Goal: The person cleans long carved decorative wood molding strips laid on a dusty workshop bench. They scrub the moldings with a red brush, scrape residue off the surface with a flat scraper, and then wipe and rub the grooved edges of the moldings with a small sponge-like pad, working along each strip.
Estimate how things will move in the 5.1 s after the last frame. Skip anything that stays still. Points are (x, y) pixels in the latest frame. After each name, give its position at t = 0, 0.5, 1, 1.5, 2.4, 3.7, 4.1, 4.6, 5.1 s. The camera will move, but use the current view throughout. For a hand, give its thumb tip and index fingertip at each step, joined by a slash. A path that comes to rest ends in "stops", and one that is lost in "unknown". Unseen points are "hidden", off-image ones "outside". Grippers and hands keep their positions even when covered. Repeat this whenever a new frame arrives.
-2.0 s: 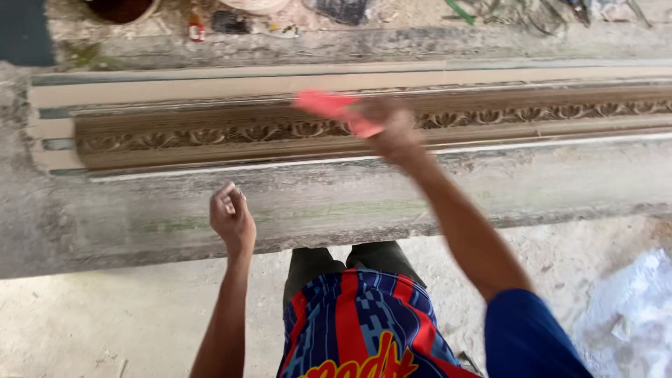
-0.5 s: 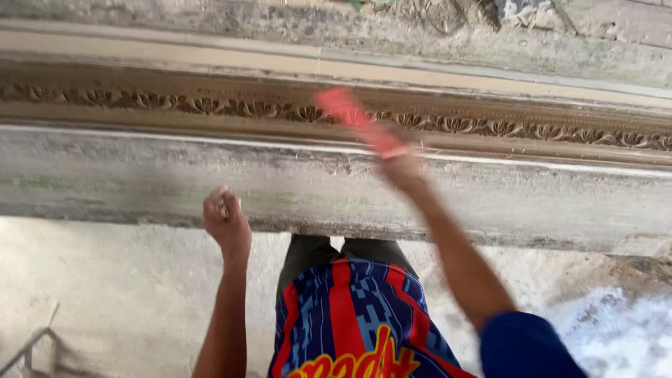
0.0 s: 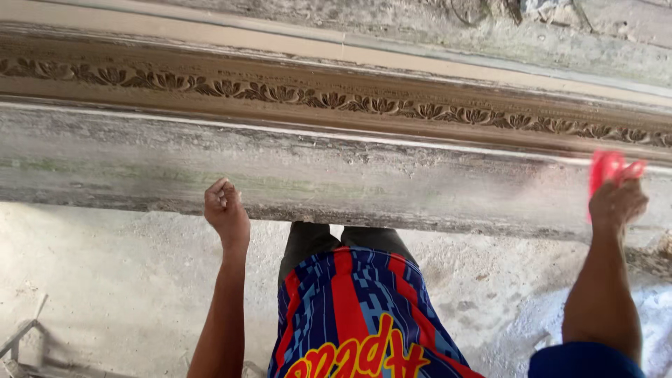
red hand brush: (610, 174) (382, 127) (595, 98) outside (597, 91) outside (508, 88) outside outside
left hand: (231, 183)/(227, 179) (269, 116)/(256, 105) (365, 128)/(342, 112) (420, 131)/(375, 101) (405, 137)/(379, 111) (472, 135)/(426, 110) (468, 143)/(425, 108) (495, 135)/(463, 102) (514, 148)/(471, 108)
right hand: (610, 157)/(605, 163) (406, 143)/(404, 132) (588, 111)/(607, 98) outside (599, 113)/(608, 106) outside (535, 109)/(541, 89) outside outside

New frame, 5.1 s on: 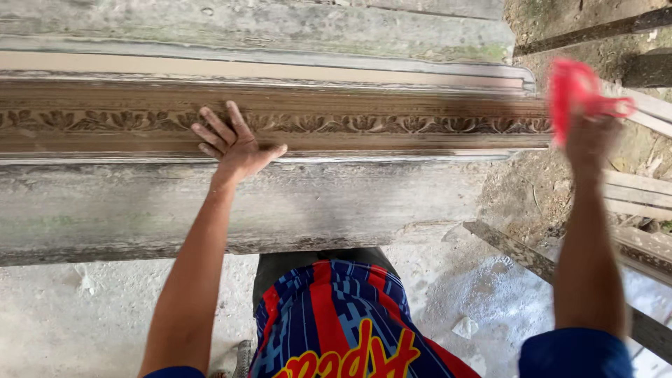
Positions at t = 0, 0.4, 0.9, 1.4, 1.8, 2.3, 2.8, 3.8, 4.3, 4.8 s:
red hand brush: (576, 94) (612, 121) (549, 105) (464, 145) (631, 172) (431, 168) (214, 215) outside outside outside
left hand: (284, 146)/(227, 104) (276, 147)/(216, 109) (269, 148)/(211, 112) (269, 146)/(213, 114) (267, 147)/(214, 112) (228, 211)/(221, 201) (172, 213)/(156, 198) outside outside outside
right hand: (577, 103)/(574, 113) (605, 109)/(597, 129) (562, 117)/(560, 135) (504, 156)/(487, 155) (609, 177)/(606, 186) (440, 179)/(438, 181) (228, 212)/(247, 216) outside outside outside

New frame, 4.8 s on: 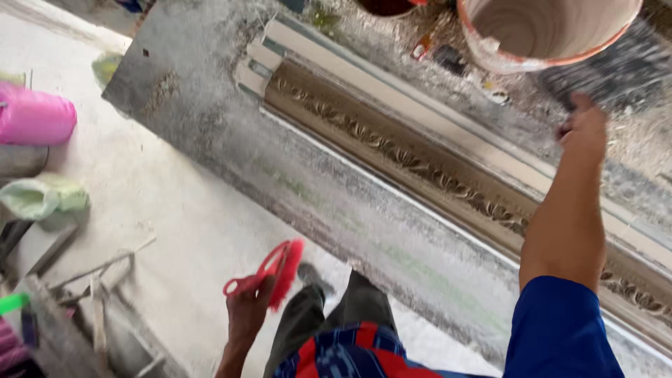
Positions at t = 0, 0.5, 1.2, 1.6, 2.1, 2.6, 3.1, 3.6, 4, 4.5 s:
red hand brush: (275, 273) (266, 261) (180, 243) (153, 212) (107, 142) (109, 112) (102, 124) (117, 86) (154, 92) (28, 62)
flat dark rectangular scraper: (607, 71) (591, 233) (251, 170) (287, 180) (263, 166) (233, 151) (203, 46) (146, 84) (249, 116) (57, 47)
left hand: (270, 276)/(266, 278) (258, 266)/(256, 273) (174, 247)/(178, 251) (145, 216)/(152, 220) (102, 147)/(109, 157) (100, 115)/(106, 123) (94, 128)/(102, 135) (114, 98)/(113, 93) (154, 110)/(151, 91) (30, 64)/(36, 68)
right hand: (571, 93)/(581, 100) (590, 254)/(587, 243) (268, 178)/(307, 173) (306, 191)/(351, 192) (279, 176)/(314, 179) (260, 177)/(273, 173) (247, 104)/(257, 89) (203, 118)/(199, 103) (285, 136)/(310, 127) (101, 65)/(129, 55)

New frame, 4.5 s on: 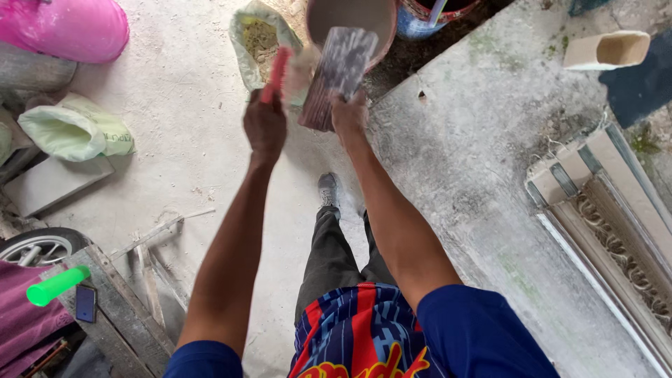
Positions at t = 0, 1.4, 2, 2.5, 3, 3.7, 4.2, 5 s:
red hand brush: (277, 73) (351, 162) (516, 318) (606, 357) outside outside outside outside
flat dark rectangular scraper: (338, 77) (466, 245) outside (564, 360) outside outside outside outside
left hand: (283, 80)/(281, 80) (349, 168)/(336, 173) (507, 328)/(501, 315) (600, 367)/(589, 352) outside outside outside outside
right hand: (339, 85)/(364, 75) (440, 256)/(469, 243) outside (538, 364)/(570, 357) outside outside outside outside

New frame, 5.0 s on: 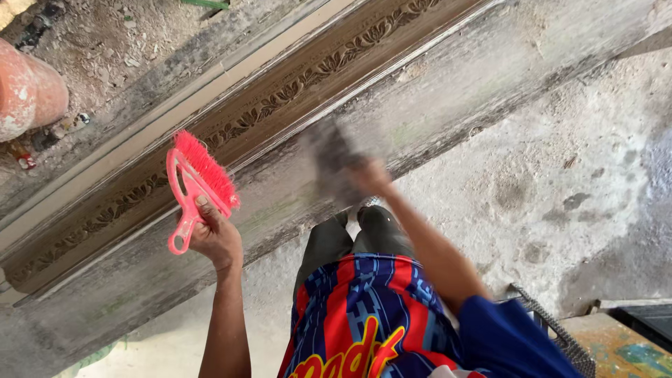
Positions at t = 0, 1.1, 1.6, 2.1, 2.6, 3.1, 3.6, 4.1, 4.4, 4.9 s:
red hand brush: (198, 183) (313, 160) (331, 137) (347, 101) (455, 63) (465, 53) (472, 50) (471, 56) stops
flat dark rectangular scraper: (336, 161) (491, 58) (590, 14) (463, 70) outside outside (537, 53) (558, 35) outside outside
left hand: (201, 198)/(213, 206) (314, 171)/(320, 182) (337, 152)/(338, 163) (356, 121)/(354, 128) (452, 79)/(444, 79) (464, 71)/(458, 66) (471, 76)/(471, 56) (468, 86)/(471, 59) stops
right hand: (349, 167)/(356, 162) (491, 94)/(493, 87) (590, 49)/(593, 34) (473, 76)/(475, 70) (583, 9)/(582, 16) outside (552, 69)/(563, 53) (585, 42)/(589, 39) outside outside

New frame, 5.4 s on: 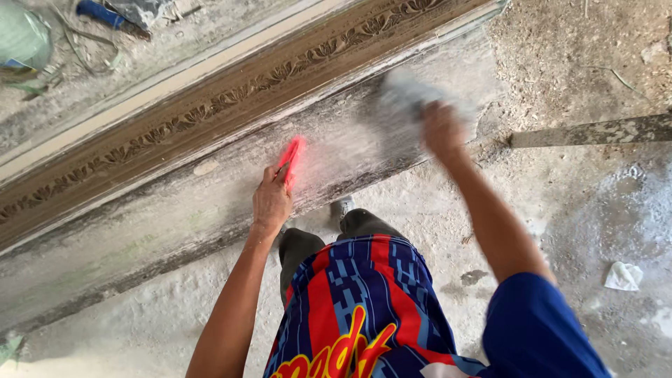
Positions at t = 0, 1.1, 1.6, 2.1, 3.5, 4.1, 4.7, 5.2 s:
red hand brush: (291, 159) (292, 161) (284, 166) (237, 207) outside (54, 373) outside outside
flat dark rectangular scraper: (422, 101) (363, 164) (472, 82) (474, 78) outside outside outside outside
left hand: (293, 182)/(289, 163) (294, 185)/(291, 161) (284, 193)/(280, 170) (241, 224)/(236, 212) outside outside/(53, 375) (28, 223)/(8, 204) (19, 242)/outside
right hand: (433, 104)/(443, 96) (397, 161)/(395, 145) (474, 93)/(475, 105) (489, 80)/(486, 80) (64, 175)/(71, 160) (12, 86)/(35, 65) outside (10, 96)/(6, 67)

